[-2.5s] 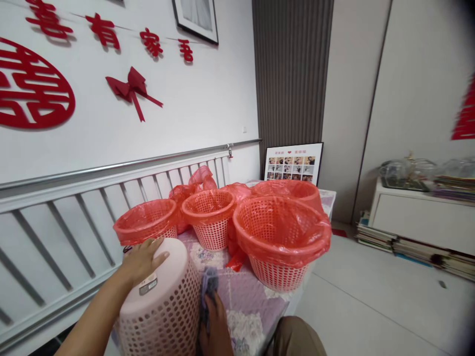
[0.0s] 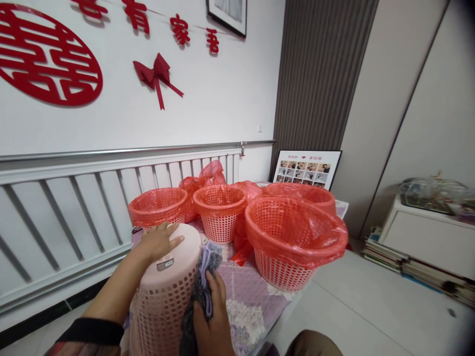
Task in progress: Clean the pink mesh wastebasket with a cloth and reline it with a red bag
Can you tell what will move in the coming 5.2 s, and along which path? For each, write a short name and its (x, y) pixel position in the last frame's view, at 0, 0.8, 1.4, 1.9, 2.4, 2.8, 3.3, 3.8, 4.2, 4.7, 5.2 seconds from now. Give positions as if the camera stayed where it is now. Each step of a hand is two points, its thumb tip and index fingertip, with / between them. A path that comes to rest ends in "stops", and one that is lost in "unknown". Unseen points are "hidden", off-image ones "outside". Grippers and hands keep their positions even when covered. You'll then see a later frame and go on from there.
grey and purple cloth: (203, 286) (205, 271) (221, 302) (221, 299) (195, 264) (219, 290) (206, 278) (221, 294) (203, 269) (218, 297) (213, 287)
left hand: (182, 236)/(177, 223) (184, 238)/(179, 224) (186, 240)/(183, 224) (177, 239)/(168, 227) (181, 237)/(180, 225) stops
right hand: (202, 303)/(207, 274) (206, 285)/(207, 259) (222, 316)/(222, 291) (221, 315)/(221, 292) (200, 279)/(199, 252) (222, 306)/(218, 283) (201, 292)/(204, 264) (221, 309)/(219, 285) (200, 287)/(204, 259) (217, 306)/(219, 284) (213, 305)/(213, 279)

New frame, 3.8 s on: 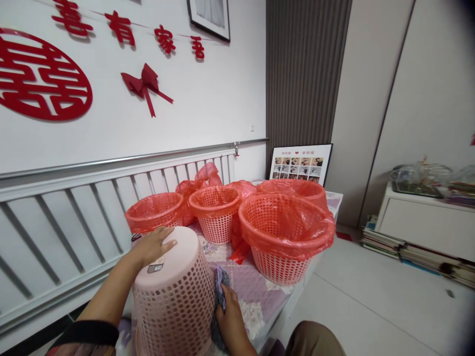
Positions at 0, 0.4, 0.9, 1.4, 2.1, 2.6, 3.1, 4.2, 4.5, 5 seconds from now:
grey and purple cloth: (220, 293) (198, 268) (217, 295) (211, 285) (203, 243) (215, 274) (223, 304) (213, 278) (202, 261) (219, 279)
right hand: (221, 307)/(218, 284) (195, 286)/(198, 258) (217, 305)/(217, 283) (211, 303)/(211, 278) (208, 257)/(200, 237) (220, 293)/(210, 277) (229, 332)/(221, 300) (207, 296)/(207, 274) (200, 282)/(197, 255) (218, 295)/(215, 273)

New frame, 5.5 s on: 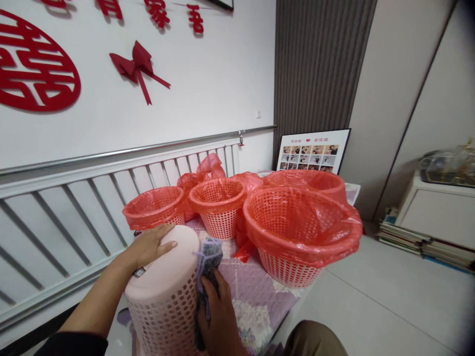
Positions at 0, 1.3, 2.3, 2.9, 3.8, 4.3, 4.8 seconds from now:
grey and purple cloth: (206, 275) (216, 270) (221, 279) (202, 267) (217, 296) (199, 285) (225, 316)
right hand: (207, 306)/(200, 278) (223, 284)/(212, 269) (224, 291)/(215, 272) (203, 290)/(202, 262) (217, 316)/(218, 294) (194, 321)/(195, 293) (227, 334)/(225, 312)

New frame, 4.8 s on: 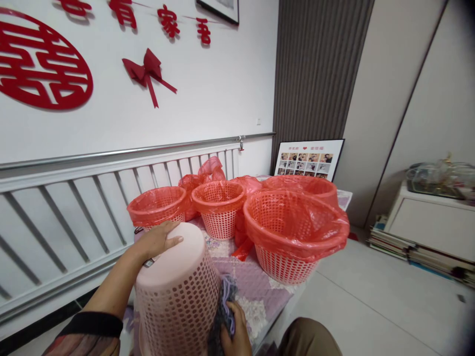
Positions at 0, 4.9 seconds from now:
pale pink mesh wastebasket: (177, 290) (183, 266)

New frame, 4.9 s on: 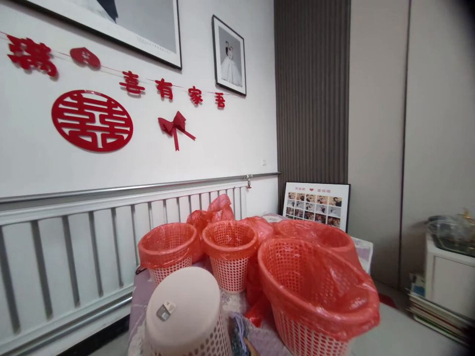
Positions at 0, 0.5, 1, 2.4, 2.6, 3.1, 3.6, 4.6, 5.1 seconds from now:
pale pink mesh wastebasket: (186, 321) (186, 321) (178, 334) (170, 350) (175, 351) (169, 354) (177, 353) outside outside
grey and purple cloth: hidden hidden (232, 339) (204, 313) outside (202, 327) outside (204, 352) outside

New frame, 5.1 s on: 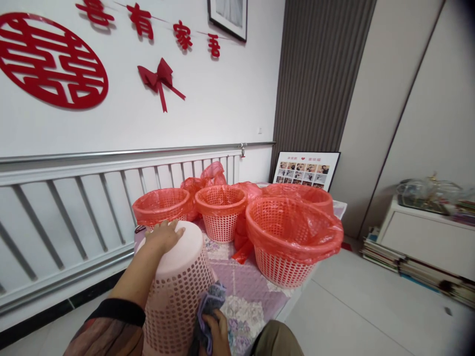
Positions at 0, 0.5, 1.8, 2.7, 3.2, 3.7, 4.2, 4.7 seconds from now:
grey and purple cloth: (200, 299) (201, 318) (202, 241) (211, 255) (221, 289) (221, 288) (209, 270) (211, 269)
left hand: (183, 227)/(176, 220) (183, 227)/(176, 220) (183, 228)/(175, 220) (189, 236)/(187, 224) (188, 233)/(184, 216) (186, 232)/(173, 222) stops

